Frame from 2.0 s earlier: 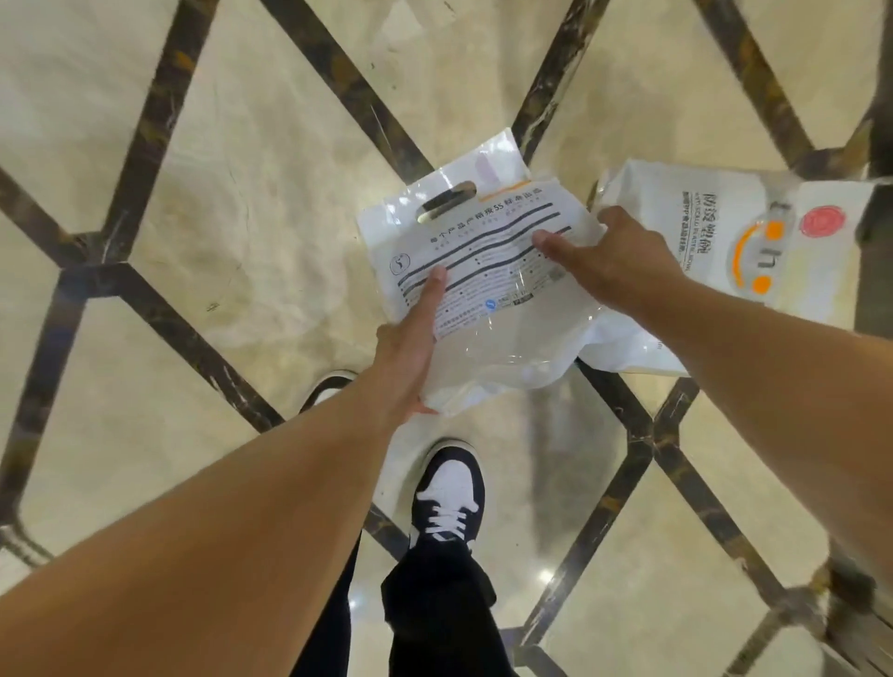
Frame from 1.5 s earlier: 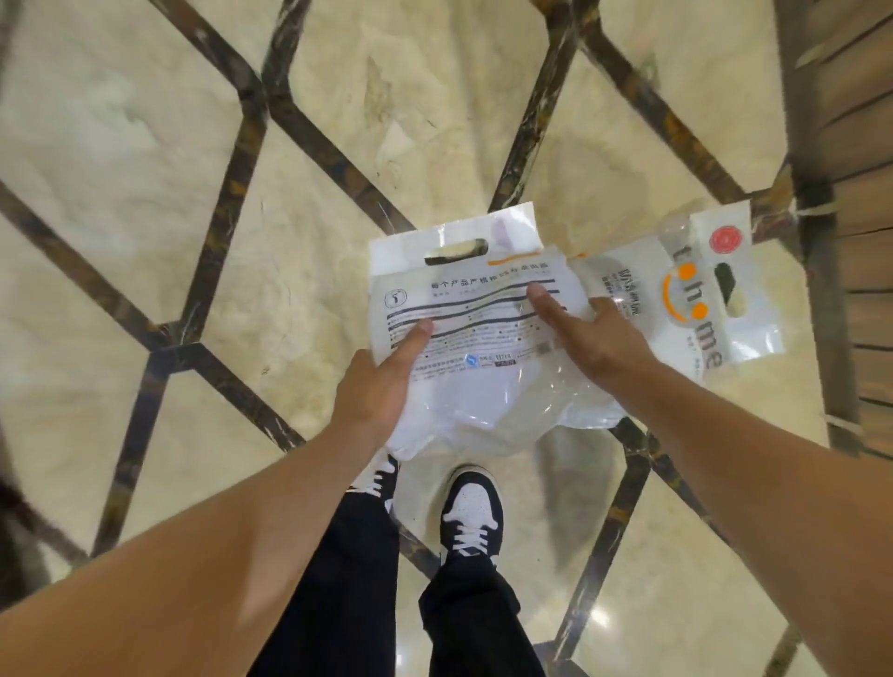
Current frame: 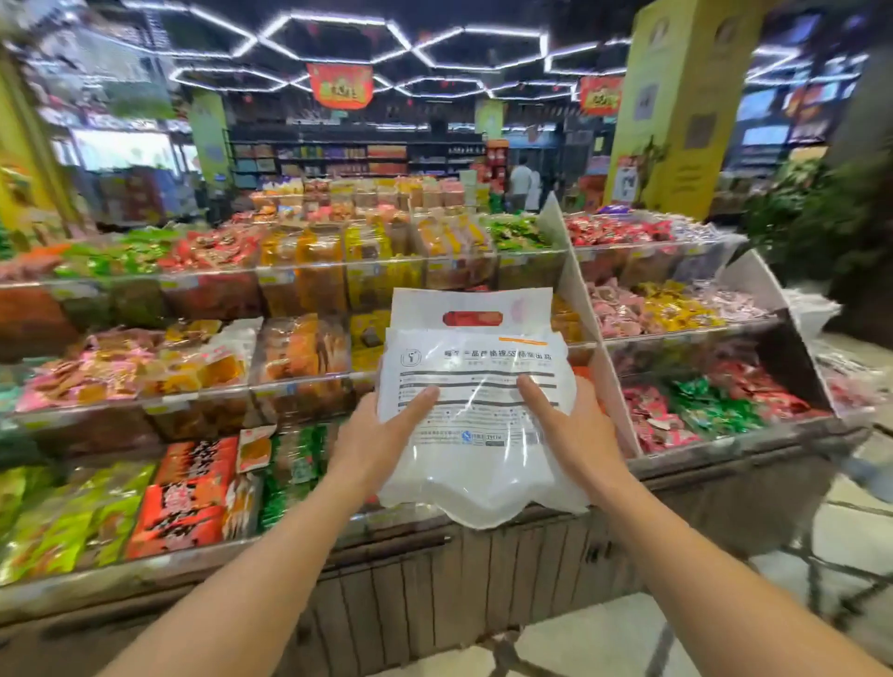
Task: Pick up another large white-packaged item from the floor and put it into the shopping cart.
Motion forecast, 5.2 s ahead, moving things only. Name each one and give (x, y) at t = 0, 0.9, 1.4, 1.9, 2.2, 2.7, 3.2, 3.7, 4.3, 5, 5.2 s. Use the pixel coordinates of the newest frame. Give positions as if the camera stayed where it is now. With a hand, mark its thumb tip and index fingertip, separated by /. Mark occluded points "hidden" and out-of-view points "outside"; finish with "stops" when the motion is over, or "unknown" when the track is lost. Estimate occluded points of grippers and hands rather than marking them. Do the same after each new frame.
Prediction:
white plastic pack of bowls with black printed lines: (476, 405) outside outside outside outside outside outside outside outside outside outside
left hand: (434, 386)/(425, 391) outside outside outside outside outside outside outside outside outside outside
right hand: (520, 375)/(537, 367) outside outside outside outside outside outside outside outside outside outside

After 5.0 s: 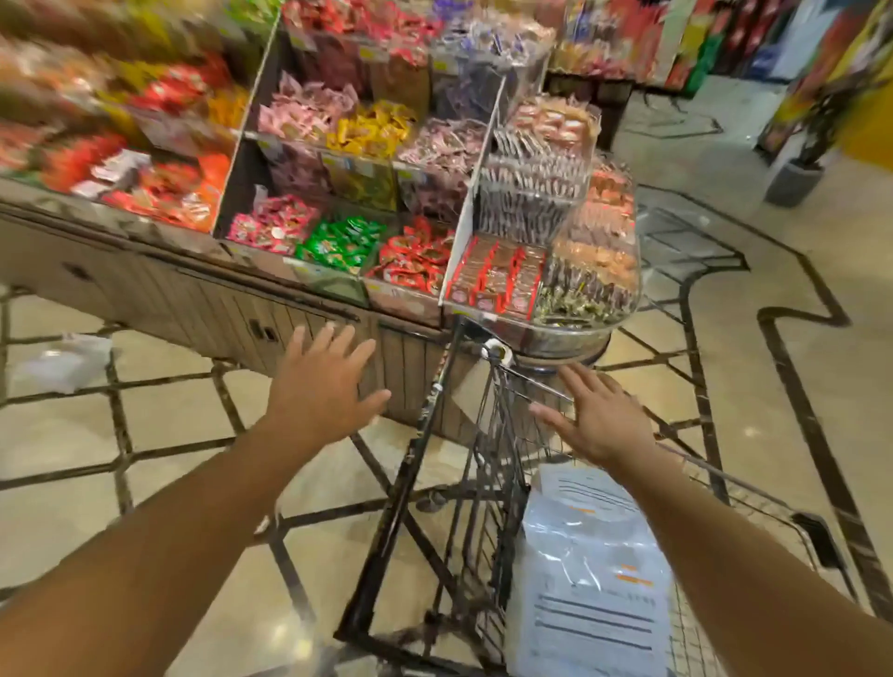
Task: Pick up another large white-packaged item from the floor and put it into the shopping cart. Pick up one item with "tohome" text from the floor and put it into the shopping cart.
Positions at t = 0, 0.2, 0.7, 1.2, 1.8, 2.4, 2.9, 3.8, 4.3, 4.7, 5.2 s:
white tohome pack of bowls with orange smiley logo: (66, 366) (66, 366) (66, 366) (66, 366) (66, 366) (66, 366) (66, 366) (66, 366) (67, 357) (4, 276) outside
left hand: (393, 385)/(374, 333) (192, 351)/(168, 291) outside outside outside outside outside (27, 336)/(31, 337) (48, 349)/(48, 351) outside outside
right hand: (531, 397)/(554, 354) (369, 335)/(404, 281) outside outside outside outside outside (38, 343)/(70, 342) (62, 353)/(98, 345) outside/(47, 269) outside

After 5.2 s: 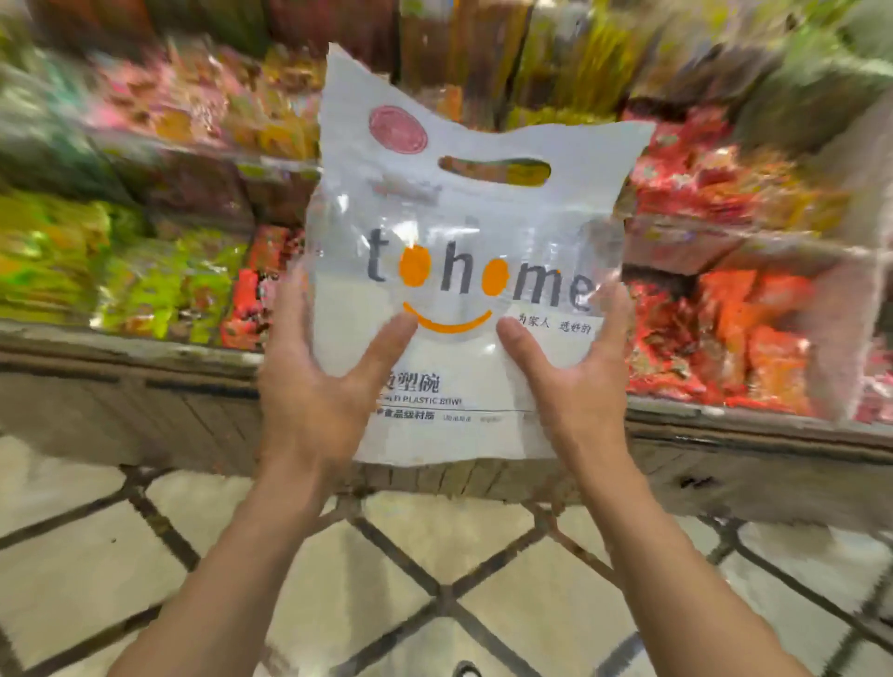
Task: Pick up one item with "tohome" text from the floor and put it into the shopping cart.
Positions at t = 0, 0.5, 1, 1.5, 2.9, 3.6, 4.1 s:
white tohome pack of bowls with orange smiley logo: (463, 279) hidden hidden hidden outside outside outside

